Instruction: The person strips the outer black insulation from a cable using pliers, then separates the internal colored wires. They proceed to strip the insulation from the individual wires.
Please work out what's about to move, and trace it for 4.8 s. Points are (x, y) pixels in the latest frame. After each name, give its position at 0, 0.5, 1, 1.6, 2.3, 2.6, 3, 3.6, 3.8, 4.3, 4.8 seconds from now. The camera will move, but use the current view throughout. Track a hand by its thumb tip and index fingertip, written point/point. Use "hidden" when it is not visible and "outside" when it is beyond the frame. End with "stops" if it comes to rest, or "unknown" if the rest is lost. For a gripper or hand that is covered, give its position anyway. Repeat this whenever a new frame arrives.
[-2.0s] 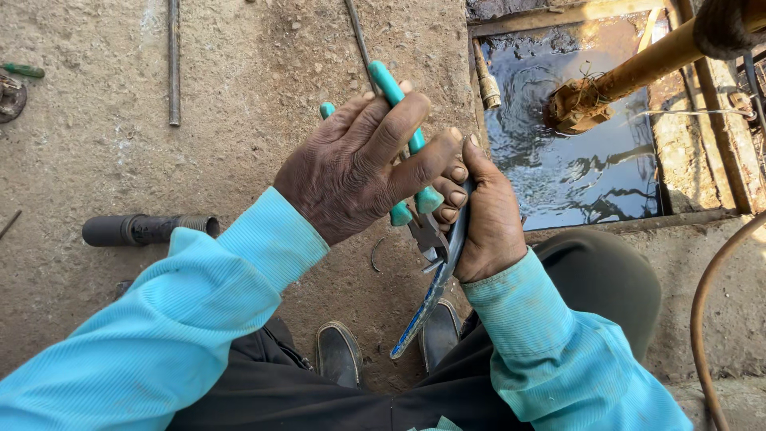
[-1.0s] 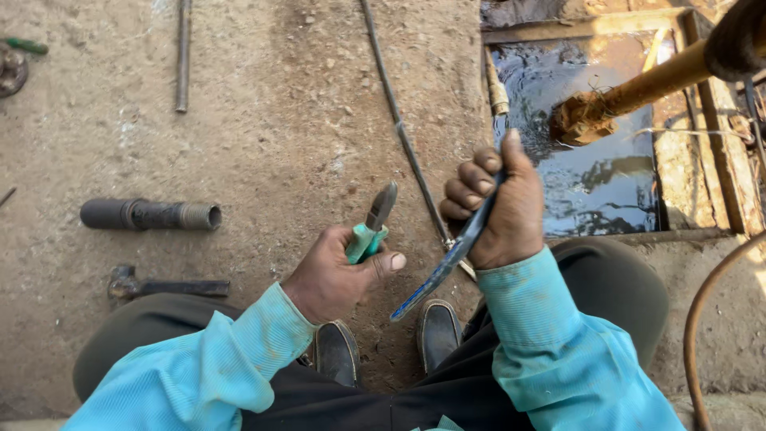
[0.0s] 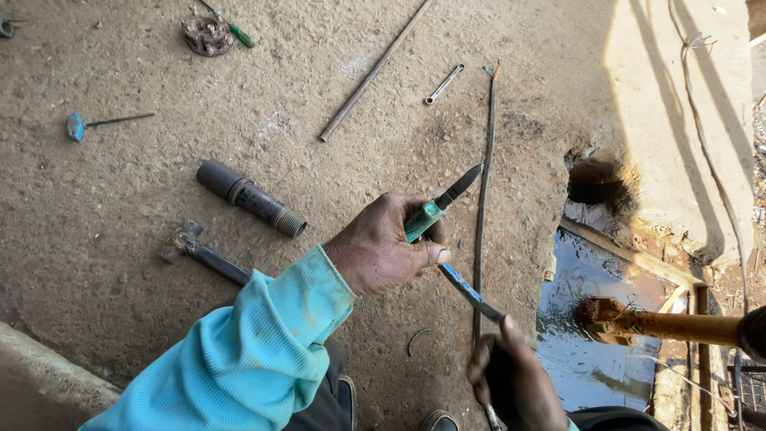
pliers with teal handles: (427, 215) (412, 236) (435, 226) (470, 284) (467, 273) (461, 256) (457, 250) (461, 262) (462, 263) (474, 271) (484, 276)
black cable with colored inner wires: (472, 295) (450, 300) (475, 286) (486, 299) (482, 298) (489, 298) (492, 299) (497, 300) (500, 301) (497, 285) (503, 284)
left hand: (447, 256)/(434, 252) (442, 281)/(433, 267) (466, 262)/(466, 251) (485, 295)/(470, 294) (479, 293)/(469, 292) (474, 283)/(476, 285) (471, 275)/(477, 271) (476, 289)/(482, 285) (476, 287)/(481, 284) (479, 285)/(467, 285) (494, 294)/(481, 291)
right hand: (511, 319)/(483, 363) (460, 316)/(431, 305) (481, 313)/(451, 299) (492, 303)/(477, 288) (496, 295)/(473, 320) (504, 291)/(474, 300) (506, 283)/(474, 293) (501, 296)/(489, 298) (509, 290)/(491, 299) (506, 290)/(506, 281) (505, 296)/(508, 283)

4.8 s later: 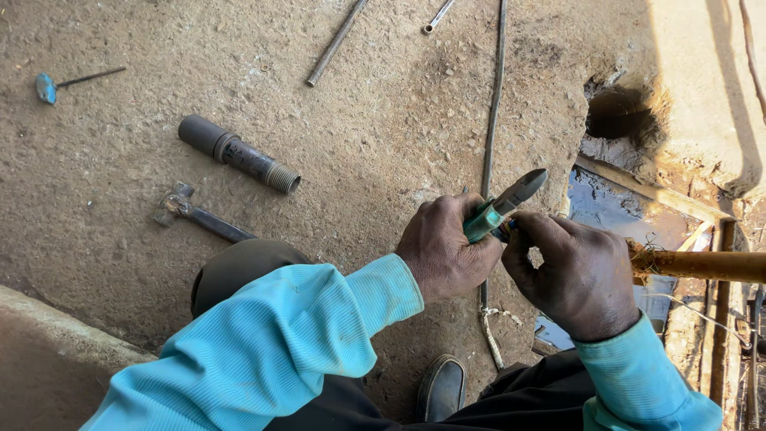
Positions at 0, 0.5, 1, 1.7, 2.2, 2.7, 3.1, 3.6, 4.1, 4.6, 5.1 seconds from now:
pliers with teal handles: (486, 221) (482, 224) (443, 208) (456, 172) (515, 207) (518, 243) (511, 238) (522, 247) (517, 238) (455, 217) (399, 184)
black cable with colored inner wires: (507, 229) (524, 246) (509, 240) (489, 229) (525, 276) (523, 303) (521, 325) (517, 338) (518, 331) (505, 261) (462, 245)
left hand: (497, 241)/(483, 237) (494, 237)/(476, 248) (461, 233)/(457, 235) (492, 175)/(481, 194) (542, 216)/(523, 219) (552, 247)/(532, 253) (544, 242)/(529, 251) (555, 251)/(533, 258) (552, 243)/(533, 253) (490, 230)/(479, 235) (436, 192)/(432, 189)
right hand: (510, 242)/(513, 227) (563, 209)/(545, 210) (553, 221)/(526, 205) (562, 205)/(511, 215) (603, 276)/(554, 292) (603, 319)/(563, 343) (594, 347)/(552, 374) (589, 359)/(540, 384) (591, 358)/(543, 377) (508, 201)/(485, 205) (472, 279)/(454, 268)

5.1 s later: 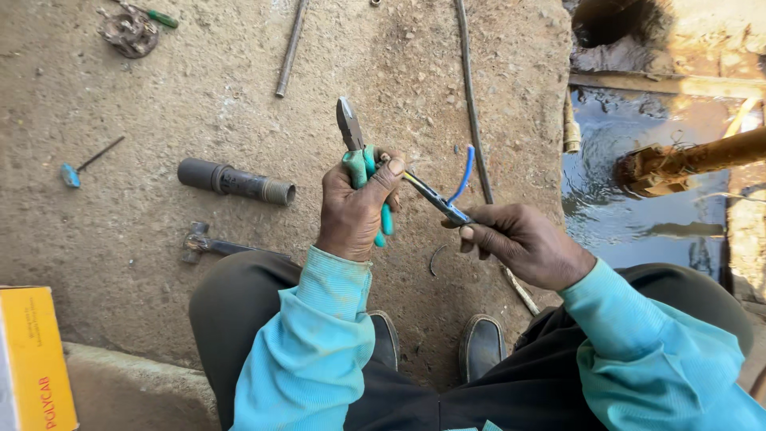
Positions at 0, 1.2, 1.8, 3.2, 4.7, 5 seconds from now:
pliers with teal handles: (360, 165) (379, 171) (390, 181) hidden hidden (372, 267)
black cable with colored inner wires: (445, 206) (455, 205) (480, 208) (527, 172) (670, 187) (604, 177)
left hand: (398, 162)/(396, 160) (419, 178)/(423, 183) (416, 177)/(425, 188) (476, 148)/(499, 177) (621, 170)/(615, 218) (593, 223)/(596, 249)
right hand: (467, 235)/(451, 229) (463, 227)/(445, 223) (490, 185)/(470, 188) (579, 106)/(528, 120) unknown

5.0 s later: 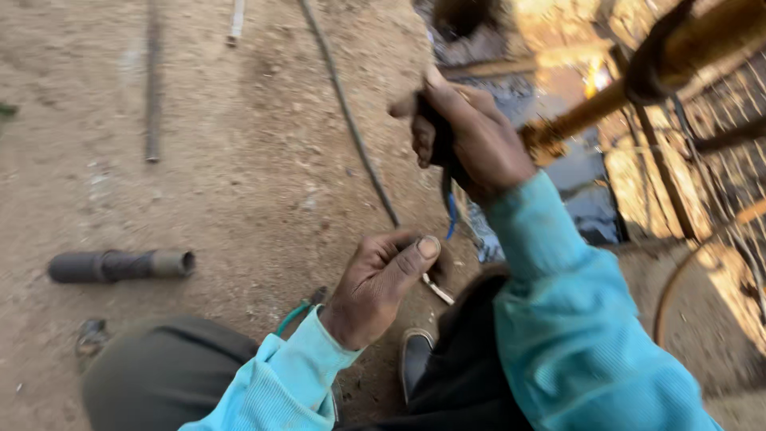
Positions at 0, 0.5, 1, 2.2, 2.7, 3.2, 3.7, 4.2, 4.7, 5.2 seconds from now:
black cable with colored inner wires: (446, 186) (385, 228) (356, 231) (348, 232) (341, 218) (376, 234) (382, 213) (365, 216) (367, 217) (387, 224)
left hand: (437, 239)/(453, 259) (384, 224)/(382, 205) (350, 248)/(355, 228) (315, 213)/(313, 208) (322, 208)/(330, 204) (331, 218)/(341, 205) (341, 186)/(350, 179) (342, 181)/(356, 186) (352, 198)/(350, 204) (368, 205)/(368, 212)
right hand: (437, 73)/(396, 109) (331, 210)/(316, 166) (364, 203)/(350, 194) (355, 212)/(347, 197) (352, 218)/(347, 205) (375, 193)/(366, 210) (378, 177)/(371, 189) (356, 192)/(354, 180) (371, 189)/(374, 180) (382, 196)/(384, 200)

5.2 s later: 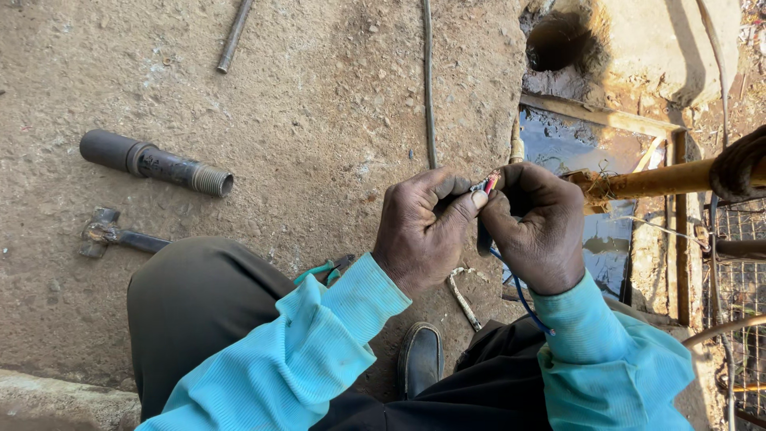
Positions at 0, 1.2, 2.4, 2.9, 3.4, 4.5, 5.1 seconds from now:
pliers with teal handles: (323, 271) (323, 271) (323, 271) (332, 279) (305, 240) (454, 306) (443, 302)
black cable with colored inner wires: (486, 219) (513, 272) (490, 226) (475, 263) (474, 249) (490, 264) (486, 258)
left hand: (483, 195)/(475, 202) (512, 269)/(508, 268) (393, 174)/(392, 171) (334, 271)/(320, 261) (324, 237)/(312, 241) (447, 335)/(469, 351) (441, 319)/(449, 346)
right hand: (486, 191)/(486, 195) (518, 269)/(530, 257) (486, 226)/(462, 233) (466, 269)/(453, 270) (466, 251)/(454, 240) (481, 263)/(472, 235) (475, 273)/(472, 237)

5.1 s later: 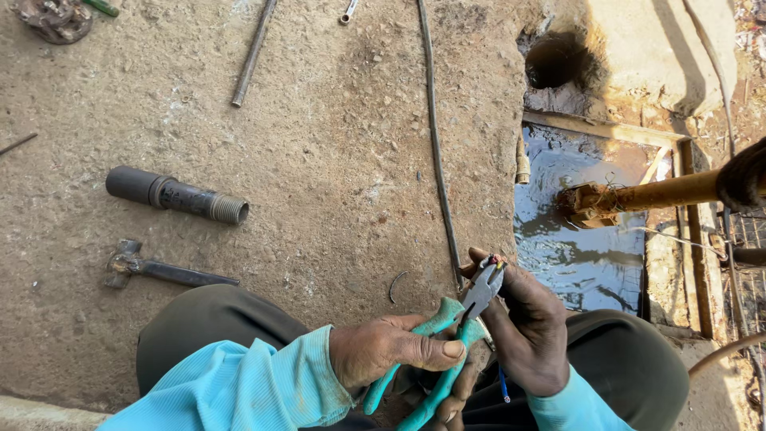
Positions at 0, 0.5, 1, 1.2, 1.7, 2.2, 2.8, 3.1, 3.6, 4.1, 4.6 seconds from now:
pliers with teal handles: (456, 324) (442, 322) (439, 327) (440, 331) (430, 326) (425, 324) (444, 319) (476, 311) (481, 309) (473, 314) (462, 326)
black cable with colored inner wires: (497, 279) (491, 289) (494, 295) (494, 301) (480, 306) (487, 310) (548, 243) (520, 257) (517, 264) (512, 271) (505, 263)
left hand: (455, 343)/(464, 370) (453, 348)/(435, 368) (456, 358)/(437, 368) (453, 365)/(436, 363) (416, 345)/(402, 321) (428, 341)/(411, 321) (453, 353)/(422, 348) (479, 354)/(480, 334) (477, 343)/(490, 344) (474, 356)/(487, 360) (452, 369)/(455, 358)
right hand: (486, 294)/(481, 258) (508, 277)/(483, 268) (508, 285)/(491, 274) (510, 291)/(501, 282) (504, 279)/(484, 278) (488, 288)/(459, 286) (589, 192)/(568, 201) (538, 221)/(522, 229) (528, 240)/(505, 247) (517, 232)/(499, 245) (520, 213)/(502, 224)

